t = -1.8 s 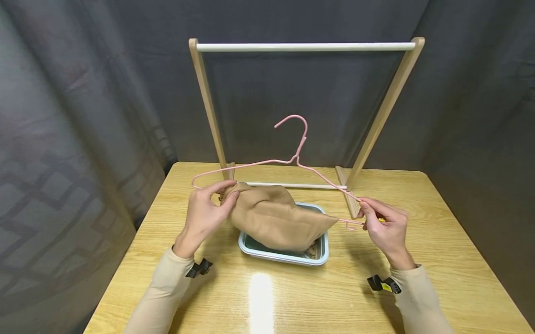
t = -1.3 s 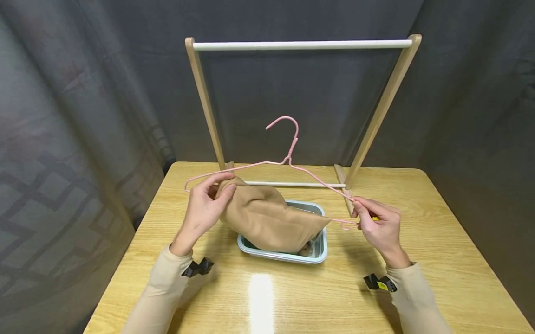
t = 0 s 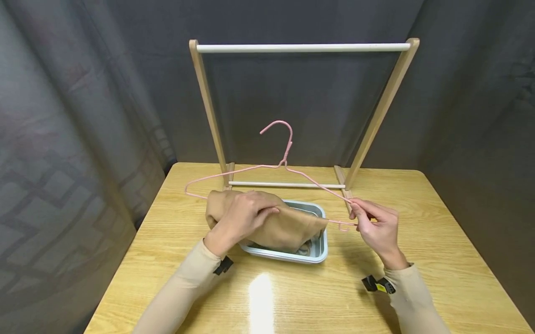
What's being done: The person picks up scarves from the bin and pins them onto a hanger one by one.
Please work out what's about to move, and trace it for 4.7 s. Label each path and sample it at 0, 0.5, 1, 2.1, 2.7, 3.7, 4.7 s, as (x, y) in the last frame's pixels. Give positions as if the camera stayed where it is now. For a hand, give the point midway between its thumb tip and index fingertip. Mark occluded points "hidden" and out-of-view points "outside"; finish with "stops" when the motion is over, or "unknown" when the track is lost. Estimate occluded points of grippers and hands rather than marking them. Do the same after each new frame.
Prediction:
pink wire hanger: (283, 165) (269, 174) (282, 165) (297, 156) (298, 157) (291, 161) (278, 168)
tan fringed scarf: (267, 225) (271, 218) (268, 223) (275, 215) (270, 213) (269, 219) (268, 225)
left hand: (283, 208) (287, 186) (284, 199) (227, 208) (228, 187) (270, 208) (281, 197)
right hand: (355, 205) (345, 211) (355, 205) (367, 199) (369, 200) (364, 200) (354, 203)

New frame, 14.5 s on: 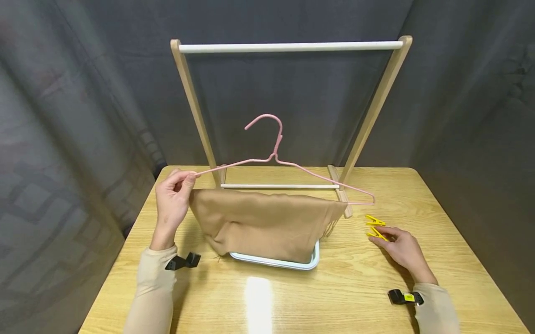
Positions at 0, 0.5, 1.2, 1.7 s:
yellow clothespin: (377, 234) (375, 230) (381, 230) (372, 219)
right hand: (379, 235) (377, 231) (386, 223) (380, 216)

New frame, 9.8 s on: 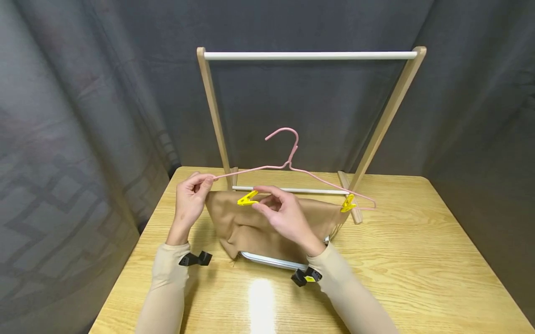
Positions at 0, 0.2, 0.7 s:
yellow clothespin: (247, 199) (241, 197) (227, 187)
right hand: (254, 200) (248, 196) (229, 186)

